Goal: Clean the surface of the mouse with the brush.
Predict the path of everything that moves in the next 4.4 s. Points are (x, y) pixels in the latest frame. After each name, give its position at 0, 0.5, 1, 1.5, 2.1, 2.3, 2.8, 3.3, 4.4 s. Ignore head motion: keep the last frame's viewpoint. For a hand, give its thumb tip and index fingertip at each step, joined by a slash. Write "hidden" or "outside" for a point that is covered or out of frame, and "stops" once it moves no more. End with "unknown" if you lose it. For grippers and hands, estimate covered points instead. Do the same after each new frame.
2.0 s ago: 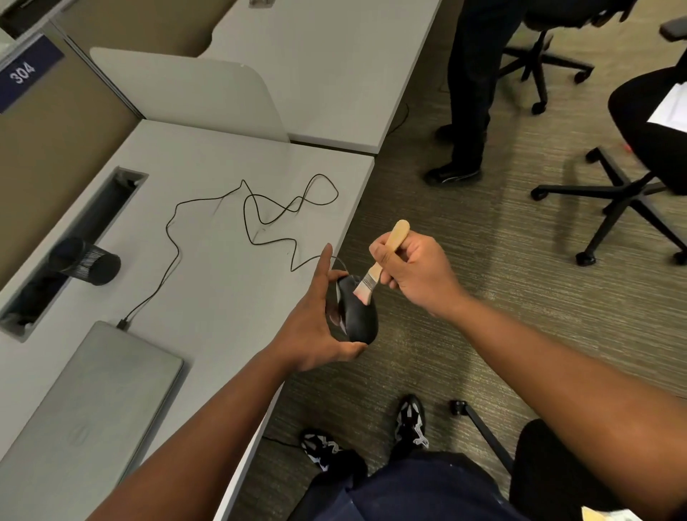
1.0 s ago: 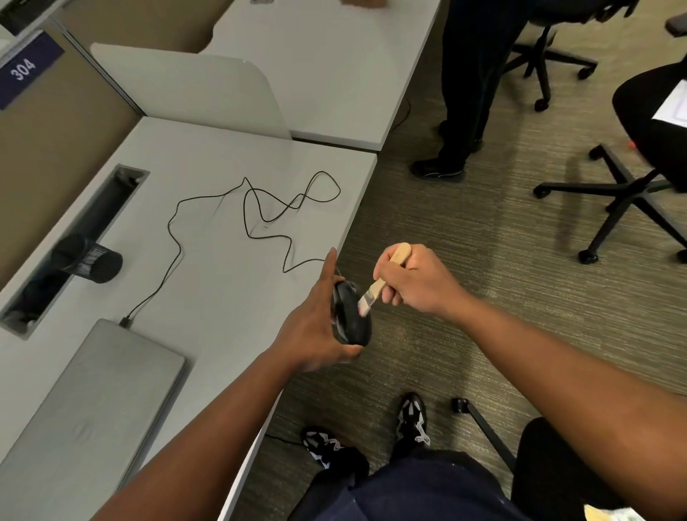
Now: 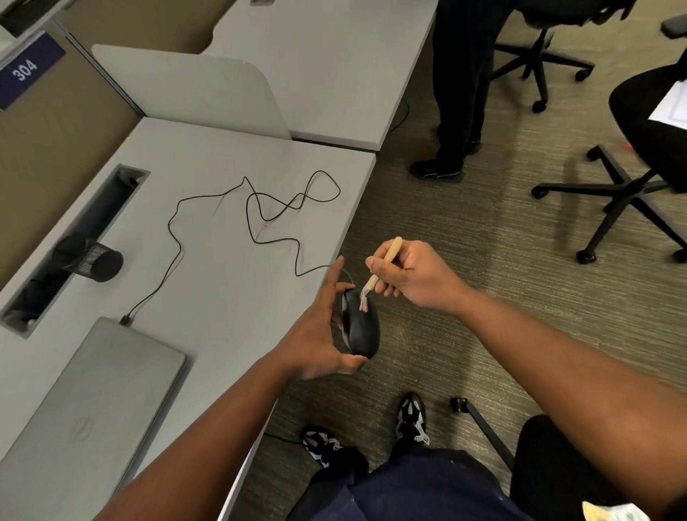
black wired mouse: (361, 324) (361, 326) (363, 326) (368, 319) (370, 314) (369, 315) (371, 321) (366, 328) (362, 328)
small wooden-handled brush: (380, 271) (376, 281) (378, 281) (403, 269) (399, 254) (405, 256) (400, 257) (381, 277) (383, 278)
left hand: (365, 365)/(343, 258) (365, 364)/(340, 261) (368, 365)/(340, 262) (369, 355)/(336, 256) (370, 352)/(342, 255) (369, 353)/(342, 254) (371, 361)/(354, 257) stops
right hand: (368, 260)/(373, 271) (365, 276)/(368, 281) (370, 279)/(371, 278) (405, 240)/(398, 266) (394, 243)/(391, 253) (407, 228)/(402, 252) (390, 245)/(393, 258) (365, 281)/(375, 286) (367, 270)/(376, 280)

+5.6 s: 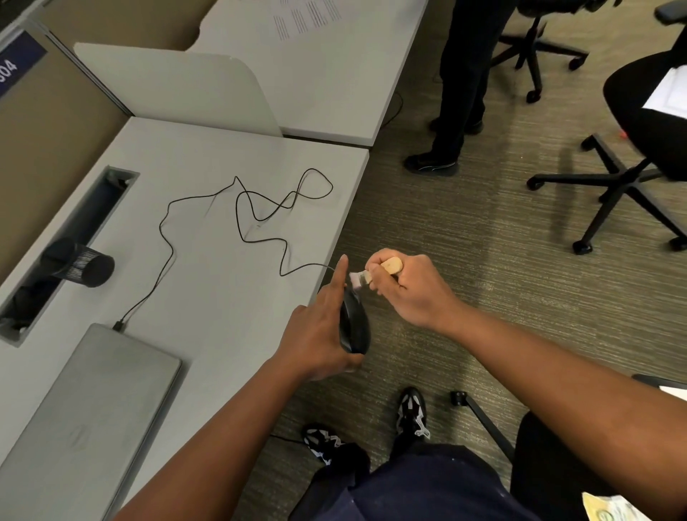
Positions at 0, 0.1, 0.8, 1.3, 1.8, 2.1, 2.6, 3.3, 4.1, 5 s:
black wired mouse: (354, 321) (354, 322) (354, 322) (351, 319) (349, 316) (352, 321) (356, 318) (361, 314) (356, 314) (347, 306)
small wooden-handled brush: (376, 273) (374, 284) (373, 282) (375, 274) (365, 273) (381, 271) (385, 265) (409, 257) (394, 251) (394, 274)
left hand: (365, 365)/(345, 256) (365, 364)/(343, 256) (365, 364)/(342, 257) (364, 362)/(335, 257) (361, 355)/(321, 252) (362, 361)/(321, 257) unknown
right hand: (371, 267)/(368, 283) (369, 274)/(368, 293) (370, 272)/(368, 290) (370, 264)/(370, 282) (361, 279)/(356, 281) (377, 280)/(373, 279) (384, 276)/(379, 267) (407, 251)/(402, 254) (392, 246)/(389, 247) (392, 269)/(388, 272)

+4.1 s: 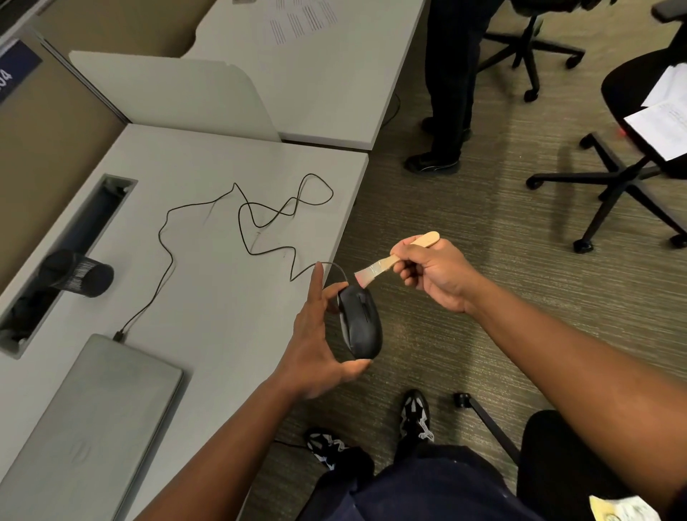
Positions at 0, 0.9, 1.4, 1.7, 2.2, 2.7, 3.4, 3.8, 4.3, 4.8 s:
black wired mouse: (360, 322) (350, 315) (349, 317) (347, 313) (347, 315) (349, 312) (349, 310) (348, 316) stops
small wooden-handled brush: (396, 258) (397, 282) (396, 275) (398, 267) (389, 276) (386, 302) (387, 292) (365, 279) (367, 276) (370, 293)
left hand: (366, 371)/(328, 272) (366, 357)/(308, 260) (365, 356)/(310, 261) (364, 352)/(304, 258) (361, 355)/(309, 256) (365, 353)/(310, 253) (369, 347)/(306, 250) (367, 352)/(310, 245) (365, 350)/(305, 244) (367, 350)/(302, 245)
right hand: (394, 252)/(392, 254) (395, 277)/(391, 280) (393, 273)/(388, 276) (394, 266)/(390, 268) (387, 271)/(382, 274) (382, 298)/(369, 301) (379, 288)/(368, 288) (362, 291)/(348, 280) (365, 288)/(354, 287) (367, 301)/(359, 306)

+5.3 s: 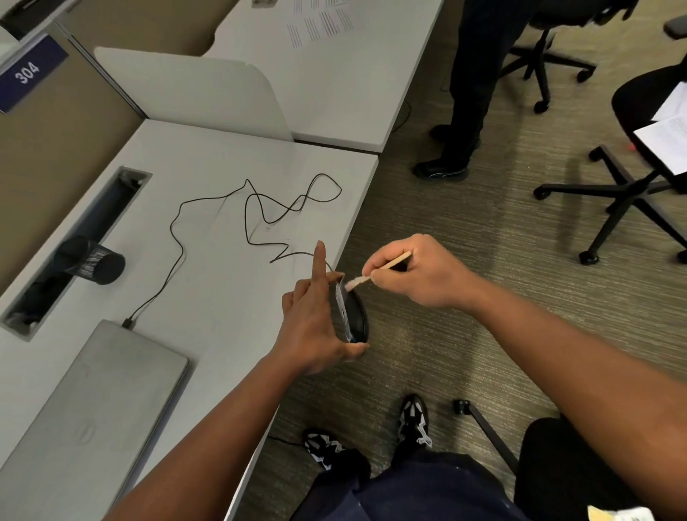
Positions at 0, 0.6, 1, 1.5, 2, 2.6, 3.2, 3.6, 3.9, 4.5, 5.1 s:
black wired mouse: (352, 312) (356, 310) (359, 309) (356, 310) (350, 309) (342, 300) (339, 299) (338, 301) (341, 299) (340, 297) (333, 286)
small wooden-handled brush: (378, 271) (385, 256) (388, 253) (383, 270) (381, 281) (380, 269) (374, 281) (388, 290) (388, 270) (387, 269) (393, 255)
right hand: (374, 272)/(367, 277) (383, 257)/(376, 262) (381, 256)/(375, 260) (384, 277)/(373, 281) (383, 290)/(371, 295) (379, 282)/(365, 276) (378, 294)/(362, 294) (387, 298)/(379, 301) (390, 283)/(377, 278) (385, 275)/(373, 271) (394, 259)/(383, 256)

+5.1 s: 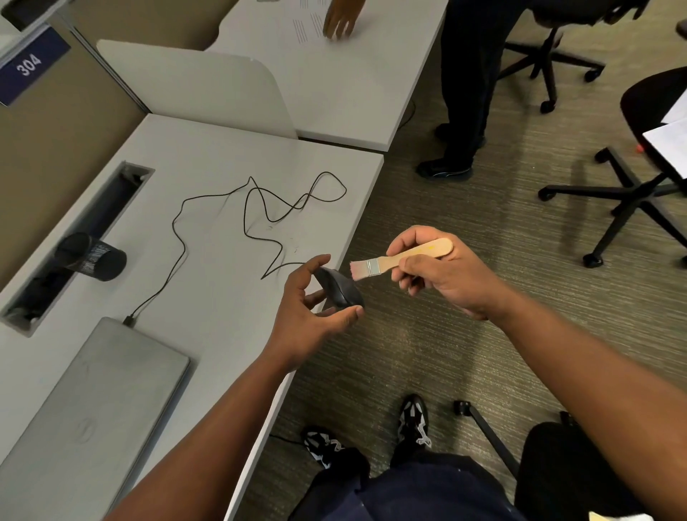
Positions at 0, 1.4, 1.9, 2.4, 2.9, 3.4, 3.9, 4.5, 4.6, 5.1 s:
black wired mouse: (338, 289) (340, 288) (338, 288) (346, 288) (345, 282) (348, 286) (348, 286) (353, 291) (352, 293) (353, 302)
small wooden-handled brush: (400, 259) (390, 255) (391, 253) (396, 252) (395, 253) (384, 263) (389, 255) (373, 252) (362, 258) (354, 270)
left hand: (360, 314)/(331, 258) (359, 319)/(326, 254) (360, 318)/(329, 261) (368, 315)/(337, 260) (365, 313)/(337, 258) (366, 312)/(339, 260) (367, 312)/(339, 260) (367, 316)/(344, 260) (367, 317)/(343, 259) (371, 327)/(346, 260)
right hand: (401, 262)/(390, 260) (396, 245)/(378, 251) (396, 242)/(379, 248) (399, 243)/(384, 249) (393, 252)/(378, 248) (383, 266)/(365, 256) (394, 248)/(376, 249) (366, 243)/(356, 255) (354, 251)/(345, 261) (345, 266)/(343, 281)

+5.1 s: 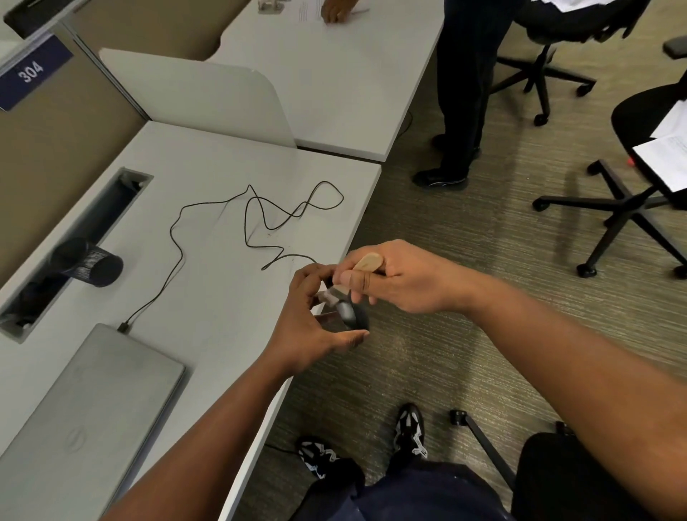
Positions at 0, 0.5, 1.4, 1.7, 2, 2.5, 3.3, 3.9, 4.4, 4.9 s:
black wired mouse: (350, 310) (345, 300) (329, 276) (330, 276) (330, 272) (331, 269) (330, 272) (332, 281) (339, 284) (346, 281)
small wooden-handled brush: (352, 279) (372, 274) (398, 277) (403, 252) (398, 274) (394, 267) (385, 278) (404, 252) (392, 258) (388, 255)
left hand: (368, 336)/(344, 269) (361, 334)/(336, 265) (352, 301)/(316, 245) (348, 298)/(317, 246) (345, 294)/(320, 249) (342, 293)/(321, 249) (337, 289)/(318, 253) (345, 306)/(315, 251) (352, 316)/(320, 248) (358, 320)/(332, 253)
right hand: (343, 276)/(341, 290) (369, 263)/(359, 276) (400, 268)/(385, 278) (412, 237)/(391, 253) (402, 256)/(384, 270) (402, 252)/(380, 265) (388, 272)/(369, 277) (406, 242)/(390, 250) (391, 256)/(373, 249) (386, 260)/(367, 249)

